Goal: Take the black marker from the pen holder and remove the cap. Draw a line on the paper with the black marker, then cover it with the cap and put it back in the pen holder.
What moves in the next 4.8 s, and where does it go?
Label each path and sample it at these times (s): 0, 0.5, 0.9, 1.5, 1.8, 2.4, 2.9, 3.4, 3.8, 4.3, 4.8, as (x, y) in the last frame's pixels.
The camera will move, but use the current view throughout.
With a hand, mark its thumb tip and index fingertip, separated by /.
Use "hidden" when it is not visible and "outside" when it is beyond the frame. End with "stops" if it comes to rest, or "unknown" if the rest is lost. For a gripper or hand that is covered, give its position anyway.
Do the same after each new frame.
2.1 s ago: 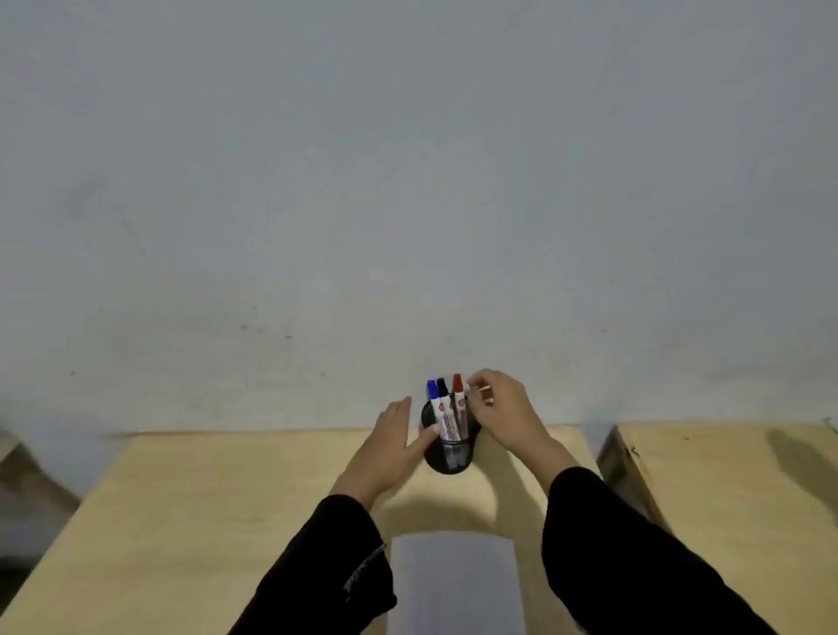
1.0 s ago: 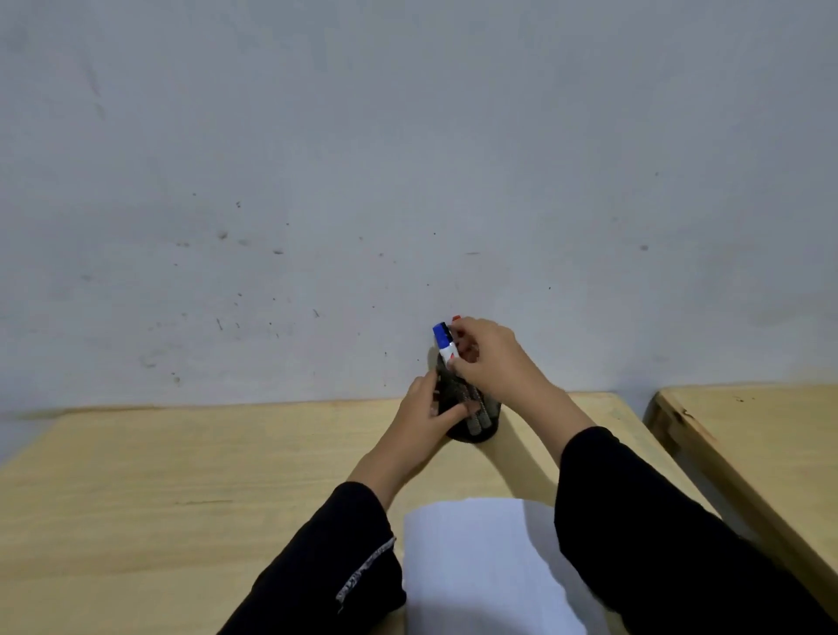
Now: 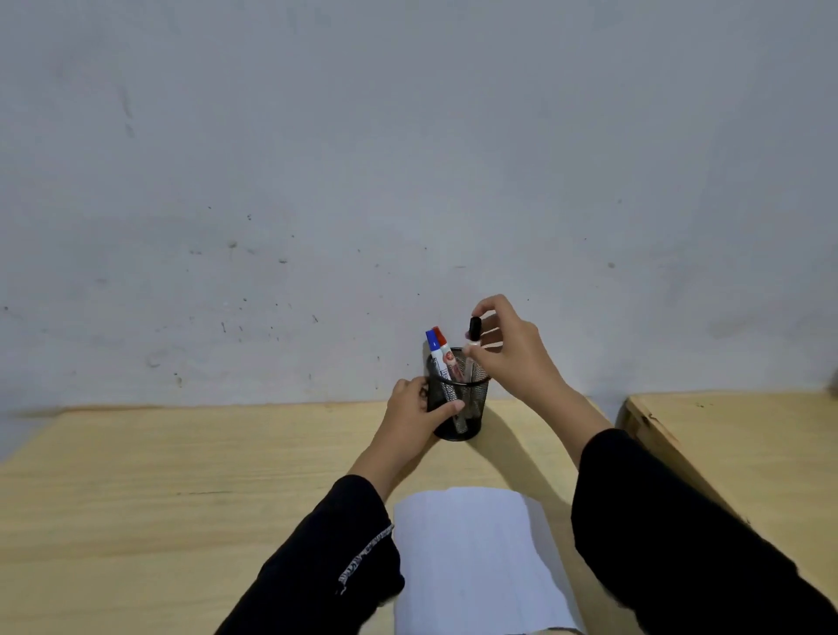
black marker: (471, 356) (488, 378) (464, 453) (445, 486) (471, 483) (485, 476) (534, 478) (539, 487) (543, 492) (463, 483) (443, 486)
black marker cap: (475, 329) (500, 297) (452, 344) (420, 434) (402, 438) (415, 439) (363, 468) (353, 473) (353, 496) (354, 488) (354, 488)
left hand: (461, 404)/(443, 389) (482, 401)/(490, 388) (473, 465)/(477, 457) (410, 437)/(417, 437) (387, 441)/(396, 439) (393, 443)/(408, 447) (352, 471)/(359, 476) (362, 489)/(360, 492) (365, 503)/(372, 499) (418, 598)/(415, 549) (415, 598)/(414, 551)
right hand: (467, 343)/(475, 316) (486, 329)/(500, 283) (449, 411)/(450, 385) (451, 468)/(434, 463) (483, 474)/(487, 457) (454, 449)/(453, 446) (486, 456)/(488, 450) (494, 468)/(494, 462) (498, 462)/(496, 461) (416, 468)/(425, 470) (409, 483)/(424, 478)

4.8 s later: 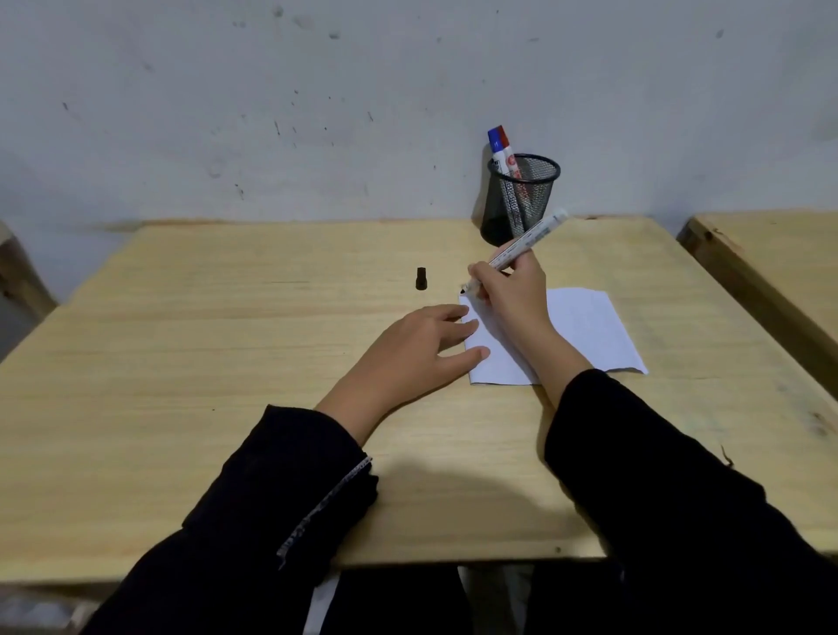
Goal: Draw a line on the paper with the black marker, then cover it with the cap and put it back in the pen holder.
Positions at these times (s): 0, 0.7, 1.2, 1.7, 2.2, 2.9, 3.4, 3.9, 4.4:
black marker: (516, 249) (516, 249) (559, 252) (570, 240) (560, 243) (552, 231) (504, 217) (552, 161) (577, 103)
black marker cap: (422, 278) (422, 278) (422, 278) (424, 264) (473, 245) (482, 244) (443, 208) (541, 107) (603, 67)
left hand: (484, 346)/(479, 321) (484, 345)/(479, 321) (485, 332)/(470, 275) (439, 262)/(438, 262) (473, 251)/(470, 236) (481, 252)/(478, 233) (446, 211)/(440, 190) (519, 107)/(517, 99) (544, 208)/(512, 173)
right hand: (475, 265)/(489, 260) (479, 263)/(493, 257) (511, 241)/(520, 248) (517, 231)/(528, 238) (507, 236)/(518, 240) (489, 238)/(512, 239) (529, 238)/(535, 234) (532, 210)/(543, 196) (557, 115)/(559, 123)

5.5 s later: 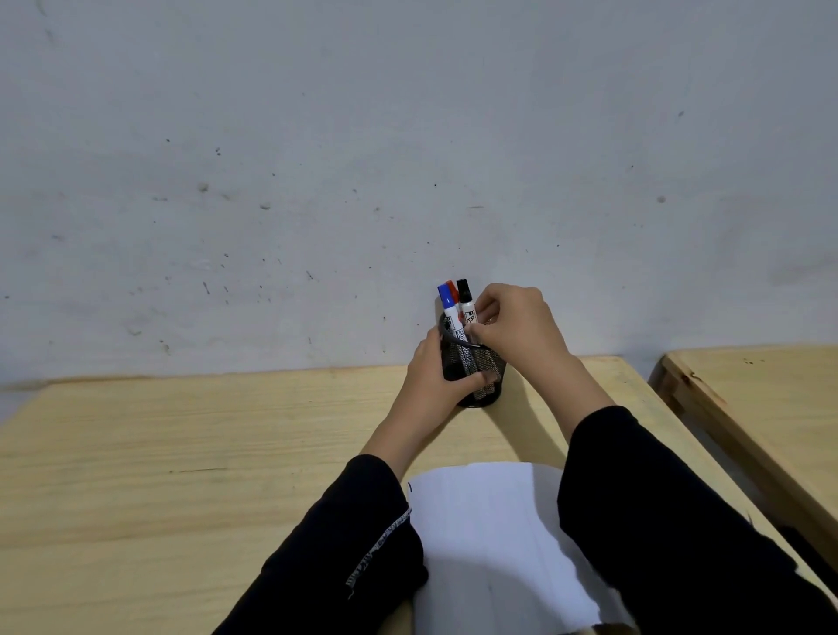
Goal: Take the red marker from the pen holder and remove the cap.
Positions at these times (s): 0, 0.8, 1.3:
black marker cap: (463, 291) (446, 296) (446, 296)
red marker: (460, 308) (465, 320) (475, 314)
right hand: (473, 330)/(475, 317) (472, 314)/(469, 309) (468, 306)/(467, 295)

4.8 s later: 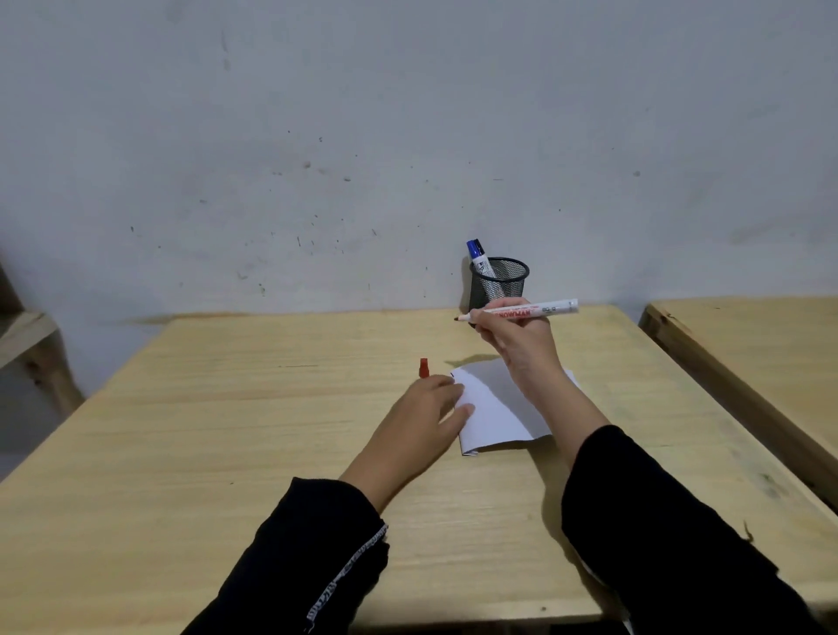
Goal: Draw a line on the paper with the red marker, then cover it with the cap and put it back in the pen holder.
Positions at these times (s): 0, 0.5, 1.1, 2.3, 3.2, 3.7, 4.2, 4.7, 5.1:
red marker: (517, 312) (506, 336) (496, 335) (539, 316) (559, 303) (522, 289) (507, 298) (549, 236) (511, 271)
red marker cap: (424, 368) (424, 368) (424, 368) hidden (500, 305) (472, 285) (509, 243) (585, 192) (516, 226)
left hand: (468, 397)/(463, 384) (470, 408)/(465, 384) (471, 407)/(463, 393) (430, 355)/(427, 362) (494, 305)/(502, 301) (468, 286)/(473, 280) (509, 235)/(508, 227) (502, 301)/(477, 280) (514, 307)/(491, 281)
right hand: (473, 315)/(487, 309) (472, 350)/(483, 348) (463, 350)/(474, 352) (495, 304)/(500, 308) (513, 297)/(531, 299) (538, 283)/(541, 279) (517, 319)/(513, 300) (538, 232)/(550, 218) (512, 260)/(516, 249)

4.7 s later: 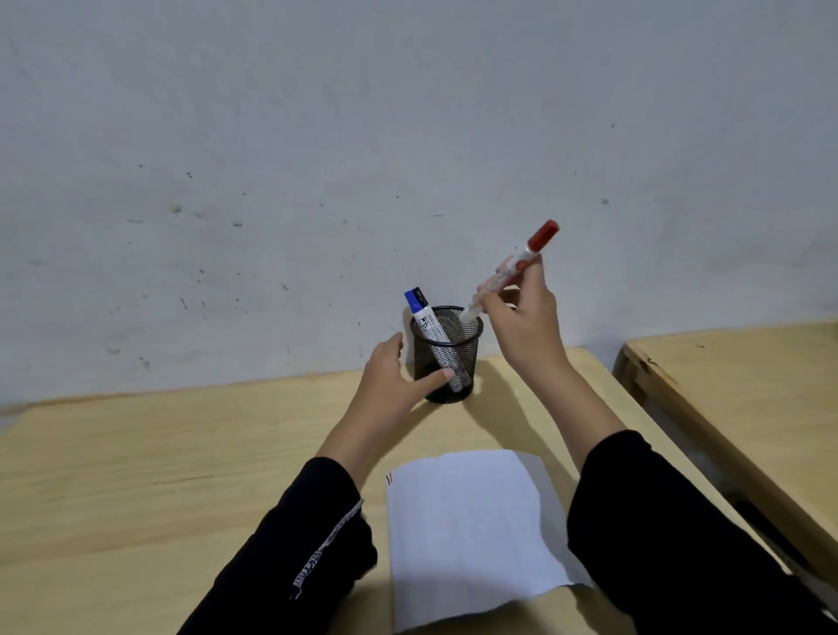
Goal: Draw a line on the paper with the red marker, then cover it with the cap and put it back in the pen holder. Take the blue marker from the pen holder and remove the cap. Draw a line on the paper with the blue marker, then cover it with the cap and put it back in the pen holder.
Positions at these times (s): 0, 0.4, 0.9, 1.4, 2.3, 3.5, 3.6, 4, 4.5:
red marker: (507, 274) (466, 311) (451, 316) (465, 301) stops
red marker cap: (543, 236) (464, 271) (443, 291) (459, 287) stops
blue marker: (433, 336) (433, 336) (433, 336) (429, 326) (470, 308) (487, 427) (478, 419) (493, 412) (498, 430)
blue marker cap: (414, 301) (414, 301) (414, 301) (419, 300) (459, 246) (397, 408) (386, 412) (321, 439) (334, 463)
left hand: (450, 371)/(419, 339) (466, 374)/(438, 338) (466, 374)/(440, 338) (467, 373)/(437, 340) (402, 304)/(411, 303) (389, 375)/(403, 390) (379, 376)/(396, 394) (318, 415)/(320, 439) (348, 467)/(340, 467)
right hand: (488, 287)/(502, 270) (462, 313)/(465, 299) (447, 328)/(448, 306) (432, 331)/(436, 332) (463, 299)/(458, 294) (448, 415)/(456, 409) (437, 414)/(444, 408) (447, 408)/(451, 399) (454, 427)/(458, 420)

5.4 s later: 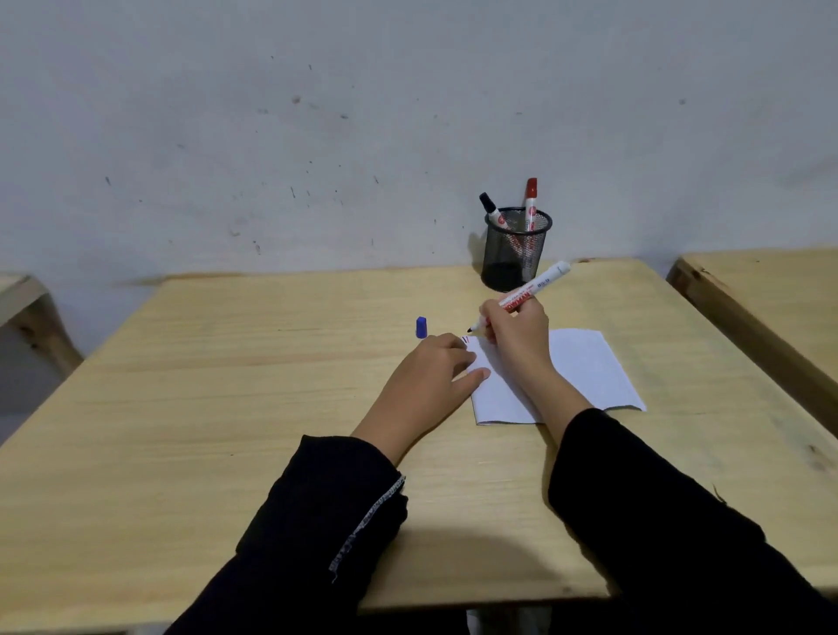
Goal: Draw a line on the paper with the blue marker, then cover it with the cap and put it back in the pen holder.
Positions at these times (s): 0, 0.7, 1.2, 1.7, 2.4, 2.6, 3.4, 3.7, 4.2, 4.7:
blue marker: (520, 296) (515, 258) (518, 260) (554, 230) (602, 197) (597, 202) (599, 216) (584, 191) (555, 215) (588, 147)
blue marker cap: (422, 327) (422, 327) (422, 327) (447, 291) (497, 221) (511, 219) (523, 232) (515, 197) (533, 157) (635, 88)
left hand: (485, 364)/(473, 359) (484, 331)/(473, 318) (485, 331)/(473, 317) (446, 281)/(440, 265) (489, 218)/(490, 205) (502, 217)/(505, 204) (514, 230)/(518, 224) (505, 195)/(508, 190) (533, 139)/(536, 124) (511, 174)/(481, 154)
right hand: (487, 301)/(492, 304) (482, 271)/(489, 276) (488, 267)/(494, 270) (507, 230)/(509, 235) (540, 192)/(543, 197) (534, 198)/(533, 204) (537, 216)/(547, 219) (594, 185)/(595, 179) (553, 240)/(552, 222) (564, 163)/(575, 142)

